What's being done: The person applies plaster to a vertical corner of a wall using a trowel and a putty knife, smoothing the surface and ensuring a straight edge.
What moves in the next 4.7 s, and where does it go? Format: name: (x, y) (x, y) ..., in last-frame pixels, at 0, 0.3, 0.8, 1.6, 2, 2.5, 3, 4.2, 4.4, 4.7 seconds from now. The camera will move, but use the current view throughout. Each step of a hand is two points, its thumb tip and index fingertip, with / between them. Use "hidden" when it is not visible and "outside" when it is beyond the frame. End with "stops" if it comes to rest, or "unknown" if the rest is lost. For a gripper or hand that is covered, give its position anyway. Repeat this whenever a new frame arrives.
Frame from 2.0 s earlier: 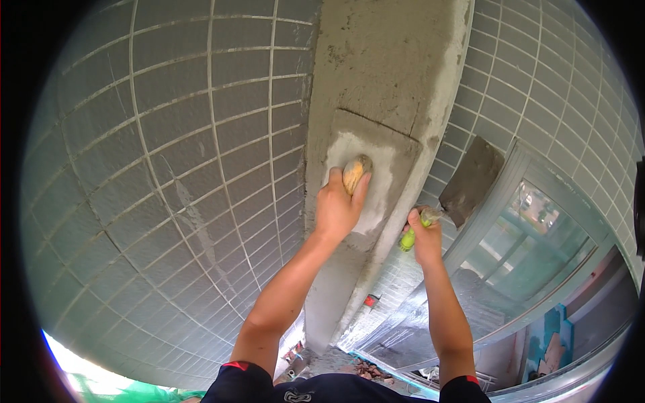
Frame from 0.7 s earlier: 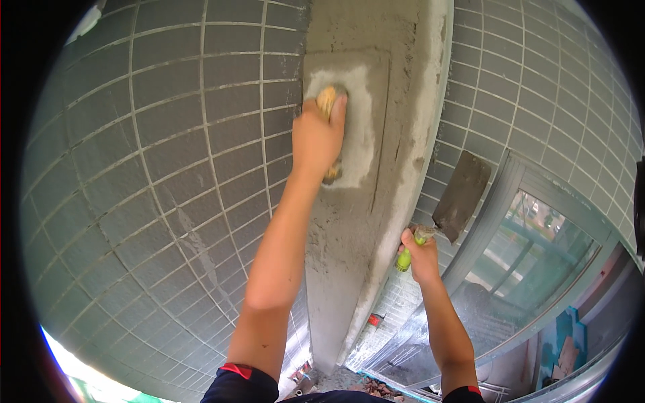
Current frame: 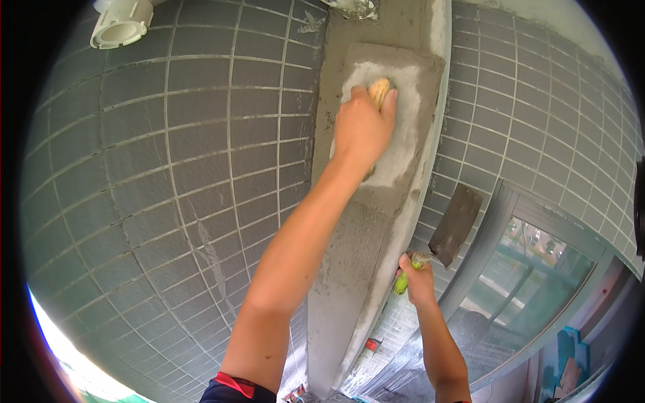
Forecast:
plastering float with wooden handle: (383, 123) (363, 104) (342, 199) (328, 330) (338, 280) (305, 316) (302, 327) (276, 329) (277, 327) (294, 326)
steel trowel with green handle: (446, 234) (445, 234) (446, 235) (447, 241) (450, 239) (447, 236) (433, 250) (450, 246) (446, 248) (444, 241)
long aluminium straightedge: (410, 217) (409, 212) (407, 227) (408, 258) (405, 257) (415, 204) (412, 196) (412, 181) stops
left hand: (396, 95)/(369, 106) (372, 67)/(347, 77) (343, 185)/(325, 193) (326, 337)/(317, 333) (339, 288)/(329, 283) (303, 324)/(295, 322) (298, 336)/(295, 333) (274, 344)/(269, 339) (276, 345)/(270, 340) (293, 350)/(288, 343)
right hand: (402, 257)/(403, 262) (400, 257)/(401, 262) (402, 257)/(403, 263) (415, 255)/(414, 257) (413, 256)/(413, 258) (387, 271)/(405, 267) (382, 281)/(398, 278) (388, 270)/(403, 262) (386, 268)/(404, 249) (389, 264)/(409, 244)

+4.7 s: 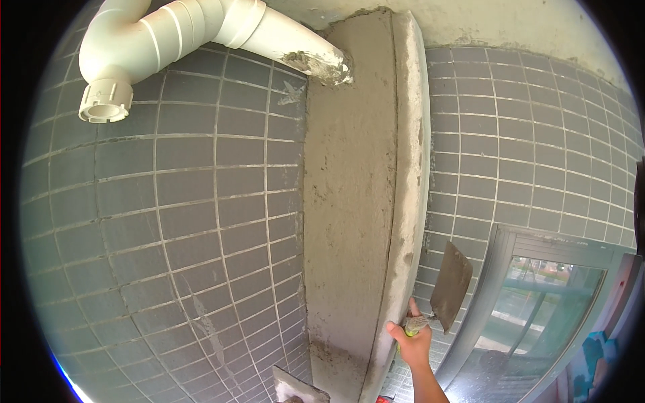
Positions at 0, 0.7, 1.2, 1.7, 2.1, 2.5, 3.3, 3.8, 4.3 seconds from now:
plastering float with wooden handle: (298, 390) (299, 400) outside outside outside outside outside outside outside
steel trowel with green handle: (444, 295) (427, 334) (446, 388) outside outside outside outside hidden hidden
long aluminium straightedge: (407, 242) (404, 268) (445, 294) (438, 350) (449, 371) (512, 385) outside outside outside
right hand: (390, 327)/(409, 303) (385, 358)/(402, 339) outside/(422, 391) outside outside outside outside outside outside

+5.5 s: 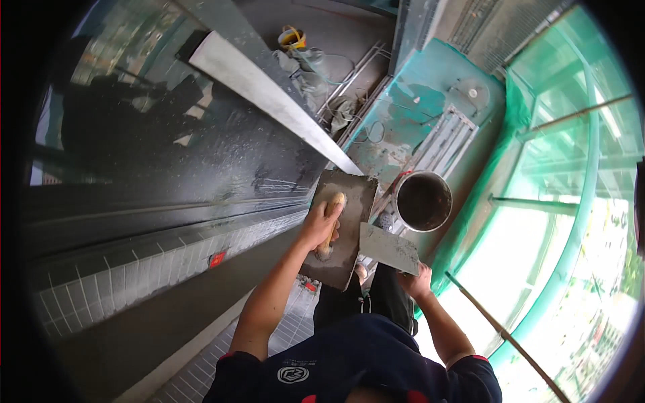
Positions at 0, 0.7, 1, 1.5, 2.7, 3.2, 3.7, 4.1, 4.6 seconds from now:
plastering float with wooden handle: (337, 229) (370, 211) (379, 214) (426, 203) stops
steel trowel with green handle: (392, 253) (410, 245) (424, 226) (419, 212) stops
left hand: (341, 206)/(337, 214) (397, 211)/(382, 211) (404, 199)/(392, 205) (403, 215)/(400, 214) (380, 234)/(375, 227) (383, 239)/(379, 235) (389, 233)/(382, 228) (376, 221)/(374, 218) (370, 222)/(379, 206)
right hand: (400, 268)/(405, 260) (420, 268)/(421, 266) (416, 242)/(418, 245) (396, 299)/(393, 301) unknown

